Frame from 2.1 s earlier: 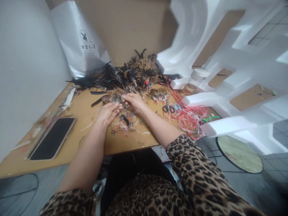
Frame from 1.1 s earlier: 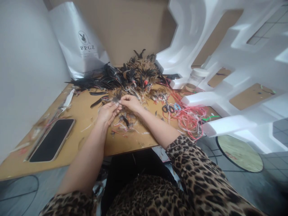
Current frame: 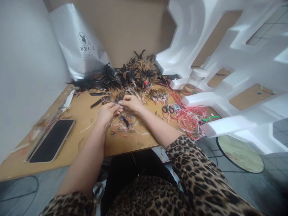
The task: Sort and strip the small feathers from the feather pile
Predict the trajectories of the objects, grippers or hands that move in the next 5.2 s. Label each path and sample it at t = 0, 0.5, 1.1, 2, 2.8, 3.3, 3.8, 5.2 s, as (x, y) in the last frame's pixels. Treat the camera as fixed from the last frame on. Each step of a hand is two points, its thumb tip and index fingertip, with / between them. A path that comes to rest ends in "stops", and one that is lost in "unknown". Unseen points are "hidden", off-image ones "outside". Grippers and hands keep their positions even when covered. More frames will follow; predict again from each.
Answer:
small bunch of brown and grey feathers: (117, 98) (114, 96) (110, 96) (114, 97) (117, 99) (117, 99) (117, 98) (115, 96)
left hand: (121, 105)/(121, 106) (118, 103)/(118, 105) (115, 101)/(114, 103) (118, 104)/(117, 104) (119, 105)/(119, 105) (120, 106)/(120, 105) (121, 106)/(121, 105) (117, 103)/(117, 105)
right hand: (118, 102)/(123, 103) (122, 97)/(123, 98) (129, 104)/(130, 105) (123, 97)/(126, 97) (119, 100)/(124, 101) (118, 101)/(122, 102) (118, 102)/(121, 102) (122, 95)/(123, 96)

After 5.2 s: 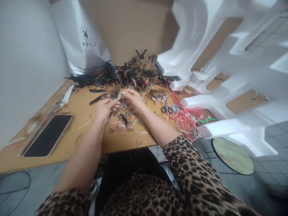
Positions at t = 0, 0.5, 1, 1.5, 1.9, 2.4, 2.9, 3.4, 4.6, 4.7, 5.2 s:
small bunch of brown and grey feathers: (115, 94) (101, 89) (105, 90) (106, 90) (106, 91) (107, 91) (107, 91) (112, 93) (107, 91) stops
left hand: (117, 100)/(116, 103) (106, 97)/(106, 98) (108, 98)/(108, 98) (109, 99)/(109, 98) (109, 99)/(109, 98) (110, 98)/(109, 98) (110, 98)/(109, 98) (115, 100)/(113, 101) (110, 97)/(108, 98) stops
right hand: (122, 93)/(123, 95) (130, 98)/(130, 99) (135, 106)/(134, 106) (135, 105)/(134, 105) (136, 102)/(135, 103) (137, 104)/(136, 105) (137, 102)/(136, 102) (133, 104)/(133, 104) (123, 109)/(123, 110) stops

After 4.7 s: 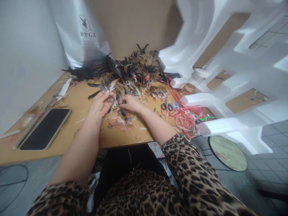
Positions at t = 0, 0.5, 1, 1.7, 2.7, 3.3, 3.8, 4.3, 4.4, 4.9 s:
small bunch of brown and grey feathers: (108, 85) (107, 85) (115, 90) (120, 94) (118, 91) (116, 90) stops
left hand: (110, 92)/(108, 92) (111, 93)/(109, 93) (117, 97)/(115, 97) (122, 101)/(119, 99) (119, 98)/(117, 96) stops
right hand: (121, 105)/(121, 105) (122, 103)/(122, 104) (122, 100)/(123, 101) (123, 102)/(123, 103) (120, 99)/(120, 99) (120, 98)/(121, 98) (120, 97)/(120, 98) (120, 97)/(120, 98) (121, 97)/(121, 97) (122, 96)/(123, 96)

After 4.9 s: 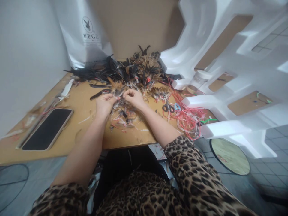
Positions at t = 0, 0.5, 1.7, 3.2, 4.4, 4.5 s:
small bunch of brown and grey feathers: (117, 91) (117, 91) (115, 89) (110, 91) (120, 92) (120, 92)
left hand: (120, 98)/(119, 97) (120, 98)/(118, 97) (118, 97)/(117, 96) (114, 97)/(112, 96) (122, 101)/(122, 100) (123, 101)/(122, 101)
right hand: (123, 97)/(124, 97) (120, 98)/(121, 98) (125, 97)/(123, 98) (125, 104)/(125, 105) (123, 98)/(124, 97) (124, 98)/(124, 97)

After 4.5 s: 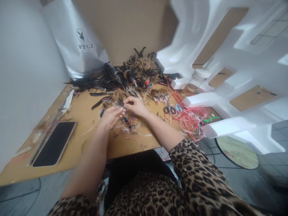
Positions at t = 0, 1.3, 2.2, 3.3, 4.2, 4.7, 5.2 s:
small bunch of brown and grey feathers: (120, 100) (120, 100) (122, 102) (120, 102) (114, 100) (110, 98) (105, 98)
right hand: (124, 105)/(124, 104) (123, 105)/(125, 105) (124, 107)/(126, 107) (63, 118)/(65, 120) (60, 102)/(64, 104) (127, 102)/(128, 103) (127, 105)/(129, 106)

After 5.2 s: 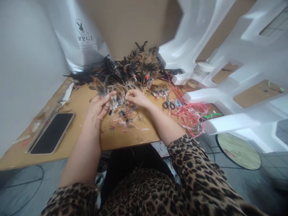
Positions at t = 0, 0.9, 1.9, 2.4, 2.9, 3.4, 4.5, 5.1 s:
small bunch of brown and grey feathers: (102, 89) (109, 92) (127, 106) (117, 92) (121, 101) (125, 96) (119, 93) (118, 93)
left hand: (111, 97)/(111, 96) (116, 98)/(115, 99) (129, 110)/(127, 113) (120, 99)/(119, 100) (122, 104)/(122, 104) (125, 104)/(124, 105) (122, 102)/(122, 102) (120, 100)/(120, 100)
right hand: (125, 98)/(127, 99) (125, 98)/(125, 98) (123, 102)/(122, 103) (122, 99)/(123, 99) (121, 104)/(122, 105) (126, 99)/(126, 98) (122, 98)/(123, 98) (121, 99)/(122, 101)

